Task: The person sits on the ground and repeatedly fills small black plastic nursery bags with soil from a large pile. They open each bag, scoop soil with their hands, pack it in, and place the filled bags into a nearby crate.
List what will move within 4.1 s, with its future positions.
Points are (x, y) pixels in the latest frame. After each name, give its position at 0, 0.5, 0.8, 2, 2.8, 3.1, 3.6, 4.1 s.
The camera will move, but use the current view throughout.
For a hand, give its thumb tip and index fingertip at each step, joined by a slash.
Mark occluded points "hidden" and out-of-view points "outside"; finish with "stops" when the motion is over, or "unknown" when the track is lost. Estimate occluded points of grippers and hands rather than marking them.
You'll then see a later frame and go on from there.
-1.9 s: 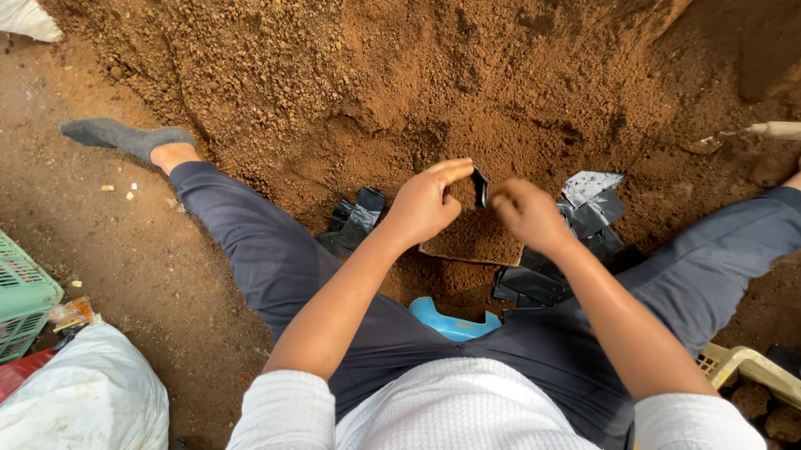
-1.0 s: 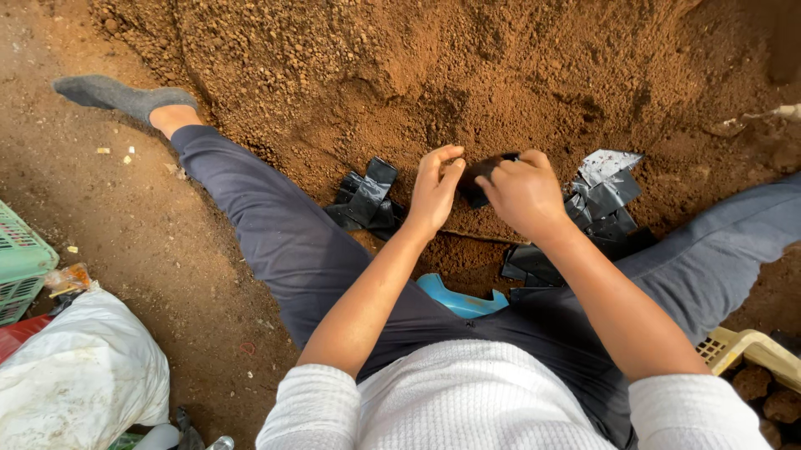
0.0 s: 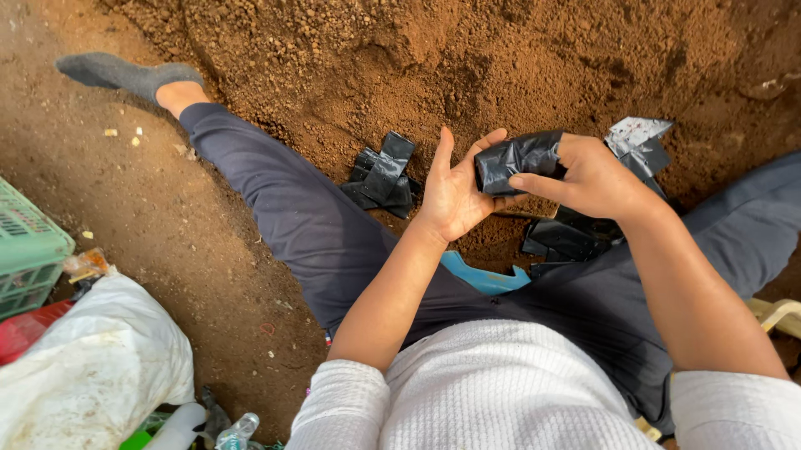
black plastic nursery bag: (517, 162) (505, 162) (516, 164) (579, 157) (522, 150) (545, 150) (561, 149) (557, 152)
left hand: (440, 132)/(503, 135) (442, 136)/(493, 137) (438, 143)/(487, 120) (551, 205)/(558, 195) (488, 62)/(498, 63) (516, 45)/(496, 44) (583, 117)/(577, 119) (558, 137)/(557, 131)
right hand: (520, 181)/(528, 175) (528, 162)/(521, 158) (520, 162)/(518, 164) (592, 167)/(614, 176) (522, 161)/(540, 153) (571, 58)/(577, 55) (689, 30)/(636, 37) (641, 51)/(624, 73)

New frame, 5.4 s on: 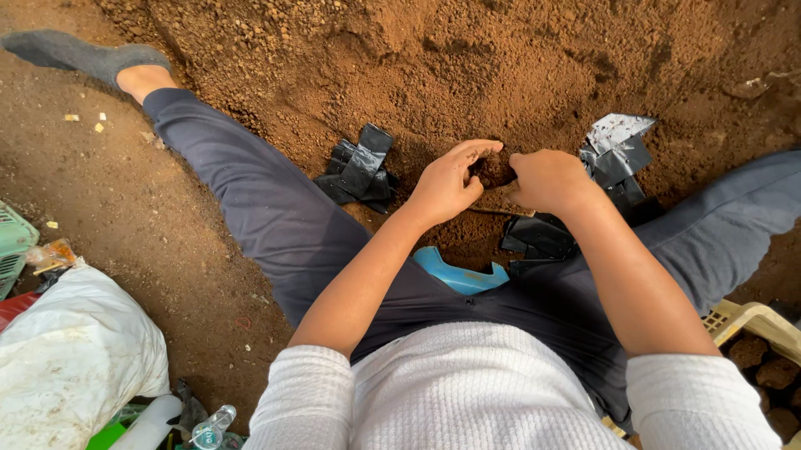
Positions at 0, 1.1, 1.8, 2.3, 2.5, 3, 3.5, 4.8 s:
black plastic nursery bag: (493, 169) (484, 171) (495, 161) (502, 164) (500, 162) (504, 148) (492, 152) (498, 159)
left hand: (476, 179)/(499, 145) (470, 188)/(487, 142) (489, 153)/(507, 121) (517, 150)/(521, 153) (520, 142)/(525, 141) (488, 149)/(475, 159) (472, 149)/(465, 157) (482, 184)/(478, 170)
right hand: (512, 200)/(523, 176) (491, 209)/(487, 181) (514, 206)/(514, 177) (514, 183)/(511, 174) (511, 198)/(512, 175) (522, 145)/(534, 165) (513, 140)/(526, 162) (579, 90)/(556, 109)

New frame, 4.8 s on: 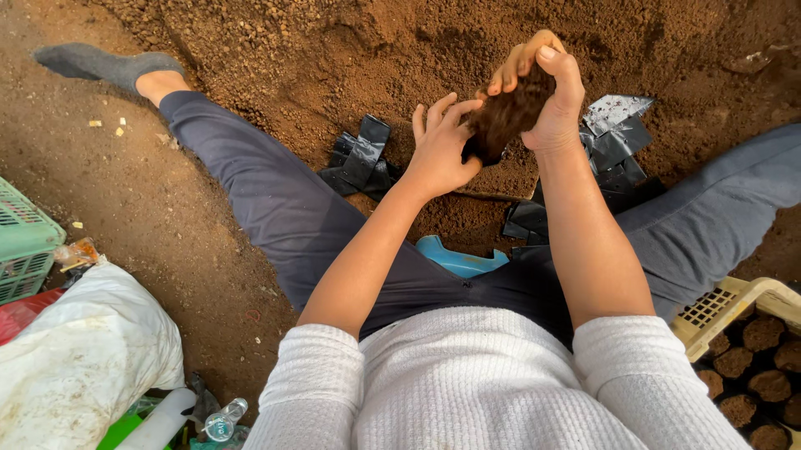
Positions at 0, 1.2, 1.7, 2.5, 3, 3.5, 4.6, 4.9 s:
black plastic nursery bag: (486, 140) (475, 151) (479, 153) (479, 151) (475, 140) (483, 174) (793, 375) outside
left hand: (471, 164)/(467, 151) (457, 157)/(446, 165) (459, 150)/(455, 153) (456, 147)/(451, 153) (430, 117)/(465, 116) (433, 117)/(479, 132) outside outside/(788, 392)
right hand: (547, 55)/(530, 77) (503, 124)/(506, 135) (498, 149)/(511, 158) (503, 150)/(510, 159) (512, 132)/(507, 127) (543, 91)/(464, 99) (768, 380)/outside outside

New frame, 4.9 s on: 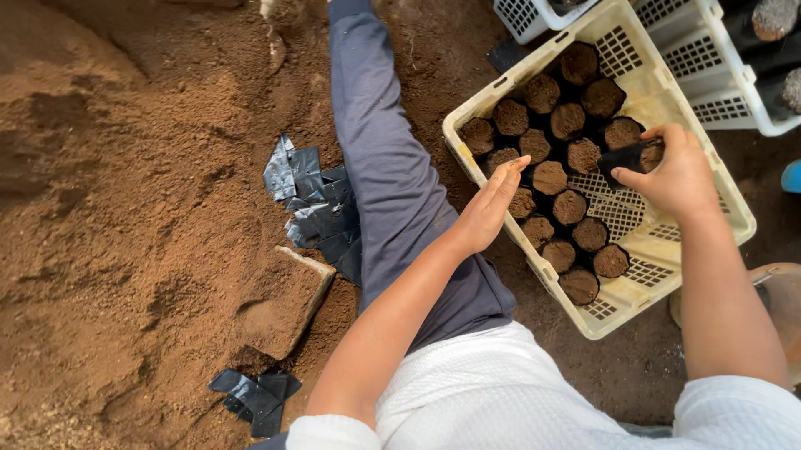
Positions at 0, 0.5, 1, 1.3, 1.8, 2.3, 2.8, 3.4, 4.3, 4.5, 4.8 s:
black plastic nursery bag: (632, 160) (644, 177) (609, 185) (609, 185) hidden hidden hidden hidden hidden hidden hidden
black plastic nursery bag: hidden hidden hidden hidden hidden hidden (230, 244) (210, 304) (179, 382) (174, 388) (159, 392)
left hand: (514, 171)/(528, 156) (499, 169)/(514, 160) (486, 168)/(505, 157) (484, 169)/(505, 157) (462, 172)/(480, 153) (266, 330)/(283, 302) (231, 301)/(225, 291) (188, 358)/(165, 364) (172, 415)/(161, 418) (176, 411)/(161, 425) (179, 412)/(149, 437)
right hand: (615, 177)/(649, 137) (632, 193)/(662, 159) (647, 149)/(623, 156) (656, 145)/(611, 157) (556, 125)/(555, 112) (265, 173)/(257, 148) (214, 231)/(207, 216) (213, 283)/(192, 266) (204, 354)/(206, 343) (204, 370)/(202, 366) (192, 384)/(181, 378)

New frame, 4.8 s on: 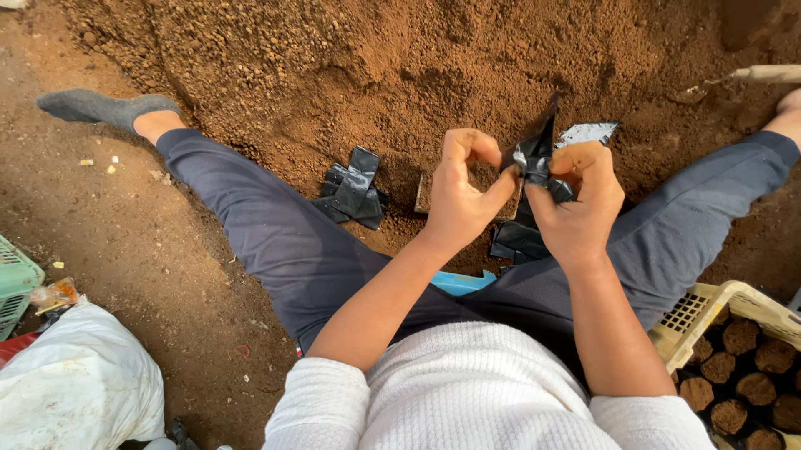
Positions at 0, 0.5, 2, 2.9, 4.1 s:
black plastic nursery bag: (534, 150) (540, 145) (527, 124) (513, 103) (507, 98)
left hand: (505, 171)/(485, 156) (536, 173)/(517, 156) (523, 122)/(495, 126) (496, 117)/(494, 117) (476, 113)/(470, 113)
right hand: (535, 173)/(561, 166) (557, 161)/(576, 157) (541, 118)/(561, 139) (522, 145)/(528, 131) (519, 103)/(544, 100)

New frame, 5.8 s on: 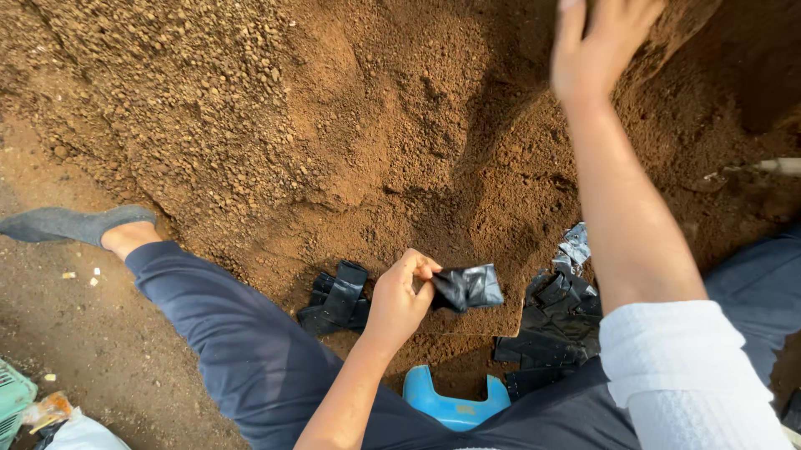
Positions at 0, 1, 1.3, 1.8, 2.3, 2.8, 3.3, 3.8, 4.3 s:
black plastic nursery bag: (467, 286) (408, 278) (396, 257) (403, 244) (421, 302) (430, 366) (441, 364) (456, 379) (453, 368)
left hand: (430, 279)/(428, 273) (386, 285)/(397, 262) (378, 268)/(389, 241) (395, 262)/(400, 234) (404, 305)/(406, 282) (423, 364)/(432, 316) (434, 374)/(444, 351) (443, 368)/(445, 360) (423, 367)/(461, 354)

